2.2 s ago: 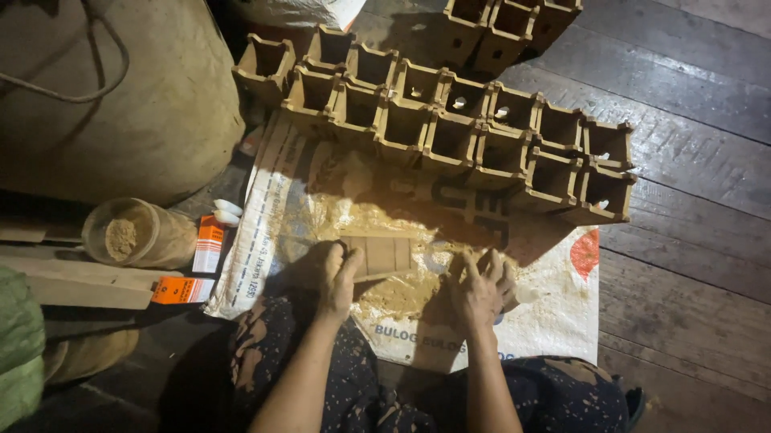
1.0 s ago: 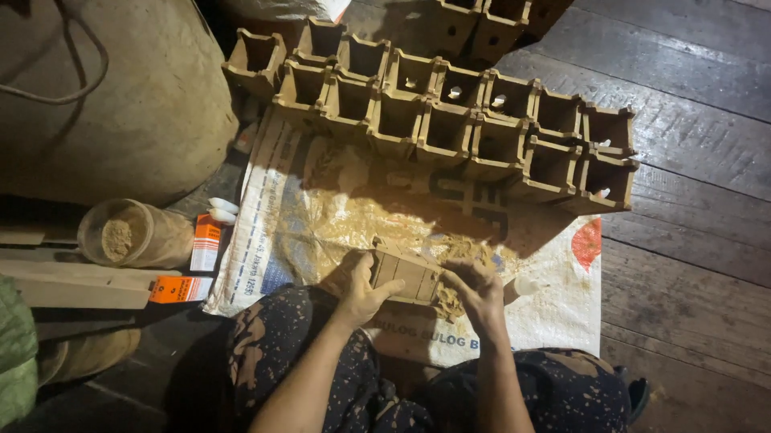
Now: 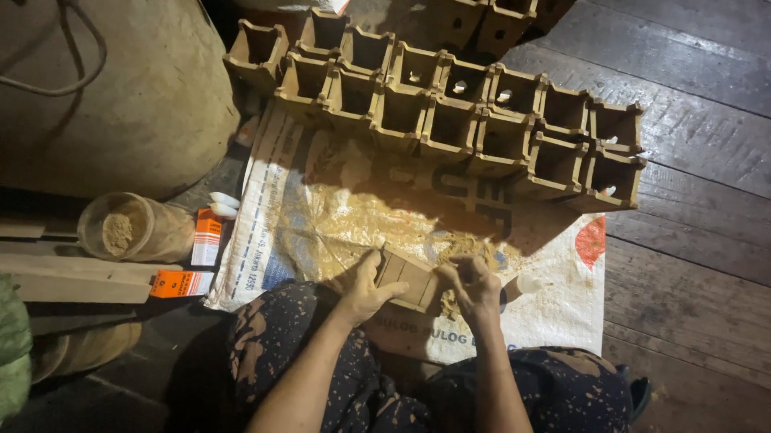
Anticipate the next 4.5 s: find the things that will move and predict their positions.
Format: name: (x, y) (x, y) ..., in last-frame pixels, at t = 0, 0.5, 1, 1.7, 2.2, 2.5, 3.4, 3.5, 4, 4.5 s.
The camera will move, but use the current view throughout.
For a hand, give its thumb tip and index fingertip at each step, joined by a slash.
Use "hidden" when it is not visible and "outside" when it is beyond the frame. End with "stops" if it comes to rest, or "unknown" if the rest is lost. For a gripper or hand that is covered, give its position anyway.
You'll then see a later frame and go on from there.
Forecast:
small grooved wooden box: (407, 280) (410, 276) (410, 278) (412, 281) (415, 275) (417, 275) (409, 265) (404, 263) (413, 275) (416, 276)
left hand: (395, 290)/(384, 270) (404, 284)/(380, 256) (406, 294)/(386, 276) (405, 299)/(392, 275) (398, 293)/(384, 261) (405, 293)/(384, 262) (410, 276)/(398, 253) (388, 278)/(378, 259) (413, 300)/(392, 278) (417, 299)/(410, 269)
right hand: (441, 271)/(449, 259) (458, 269)/(463, 255) (438, 279)/(439, 275) (435, 266)/(442, 263) (470, 272)/(475, 272) (463, 265)/(466, 267) (467, 271)/(466, 266) (466, 277)/(469, 277) (440, 273)/(444, 271) (435, 268)/(436, 260)

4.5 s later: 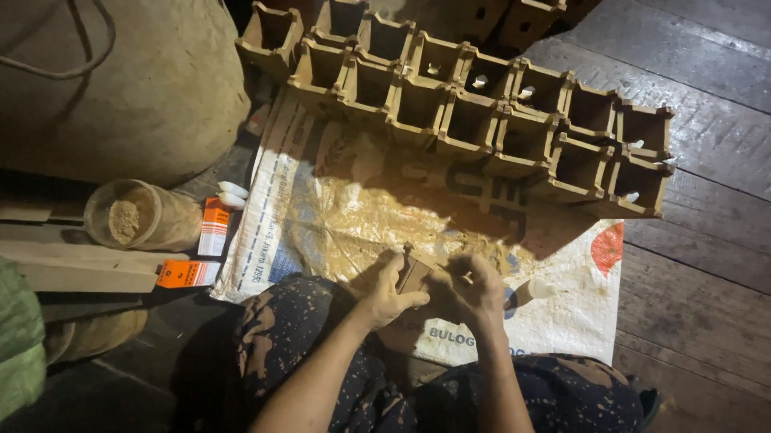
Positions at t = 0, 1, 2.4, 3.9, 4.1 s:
left hand: (428, 301)/(421, 270) (424, 300)/(408, 284) (407, 280)/(399, 279) (416, 286)/(406, 284) (420, 288)/(410, 281)
right hand: (447, 271)/(449, 263) (436, 271)/(440, 271) (483, 265)/(481, 268) (483, 277)/(483, 281) (476, 264)/(476, 268)

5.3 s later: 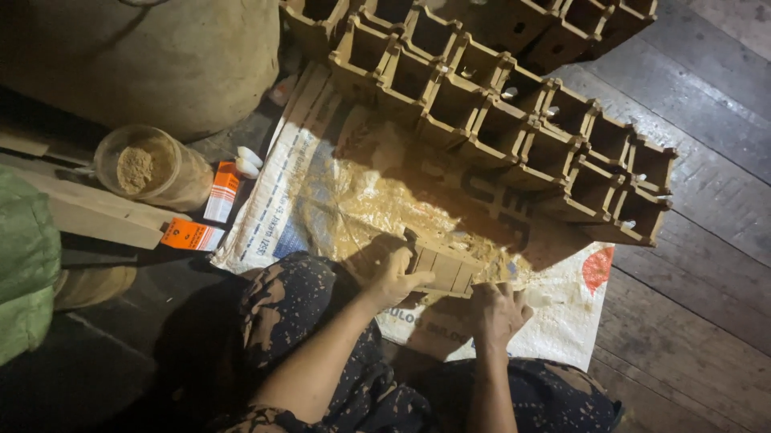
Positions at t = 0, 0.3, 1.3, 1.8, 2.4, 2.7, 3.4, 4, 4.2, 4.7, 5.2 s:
right hand: (477, 291)/(480, 290) (465, 266)/(467, 267) (448, 247)/(455, 243) (477, 288)/(481, 286) (486, 266)/(490, 262) (480, 265)/(491, 258) (430, 257)/(458, 251) (482, 289)/(483, 285) (489, 276)/(491, 285) (458, 253)/(469, 248) (478, 249)/(485, 254)

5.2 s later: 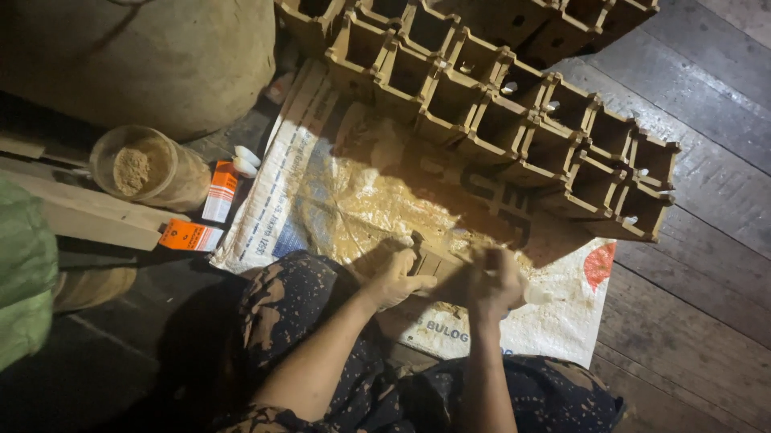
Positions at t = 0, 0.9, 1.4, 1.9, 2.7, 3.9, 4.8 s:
small white glue bottle: (537, 293) (538, 289) (462, 275) (439, 268) (432, 269) (430, 271) (445, 270)
left hand: (429, 283)/(416, 274) (429, 260)/(405, 264) (400, 237)/(410, 271) (397, 237)/(423, 256) (397, 236)/(416, 263) (398, 238)/(418, 262) (396, 239)/(417, 256)
right hand: (477, 246)/(484, 251) (528, 284)/(530, 282) (453, 278)/(467, 268) (434, 273)/(444, 262) (432, 271)/(436, 260) (429, 270)/(433, 261) (443, 269)/(448, 265)

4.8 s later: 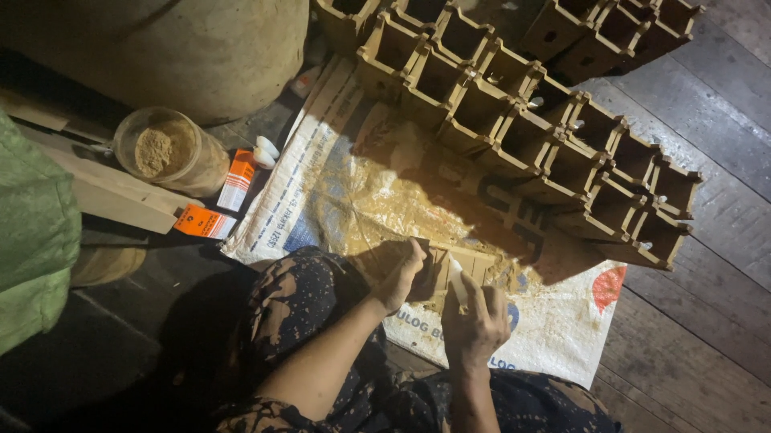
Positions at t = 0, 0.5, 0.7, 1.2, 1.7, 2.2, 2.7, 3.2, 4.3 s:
small grooved wooden box: (454, 269) (454, 269) (453, 269) (453, 269) (452, 269) (452, 269) (448, 263) (387, 193) (319, 168)
small white glue bottle: (459, 280) (467, 280) (470, 281) (478, 285) (486, 286) (495, 289) (515, 297) (541, 312) (531, 308)
left hand: (412, 244)/(429, 263) (411, 245)/(427, 250) (411, 245)/(434, 263) (413, 243)/(409, 263) (412, 245)/(430, 255) (414, 243)/(422, 260) (424, 249)/(417, 246) (395, 234)/(394, 221) (283, 185)/(283, 178)
right hand: (456, 279)/(462, 275) (464, 280)/(471, 279) (469, 281)/(474, 277) (477, 282)/(483, 280) (485, 283)/(491, 280) (494, 282)/(499, 283) (509, 297)/(522, 298) (532, 310)/(542, 310) (451, 251)/(450, 251)

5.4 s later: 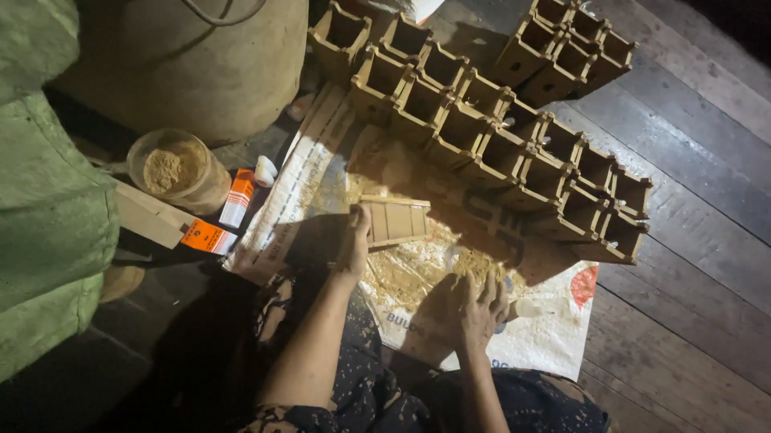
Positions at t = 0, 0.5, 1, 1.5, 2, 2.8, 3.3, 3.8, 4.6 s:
small grooved wooden box: (393, 221) (410, 231) (419, 244) (423, 252) stops
left hand: (360, 208)/(372, 221) (384, 201)/(391, 210) (392, 214)/(397, 223) (424, 233)/(409, 244) (414, 219)/(407, 242) (413, 215)/(410, 239) (410, 222)/(410, 234) (416, 240)/(413, 249) (409, 225)/(415, 238)
right hand: (465, 300)/(468, 273) (464, 296)/(459, 292) (441, 280)/(446, 274) (437, 284)/(450, 276) (440, 287)/(456, 278) (450, 278)/(461, 275) (461, 295)/(462, 292) (432, 288)/(448, 286) (435, 286)/(457, 282)

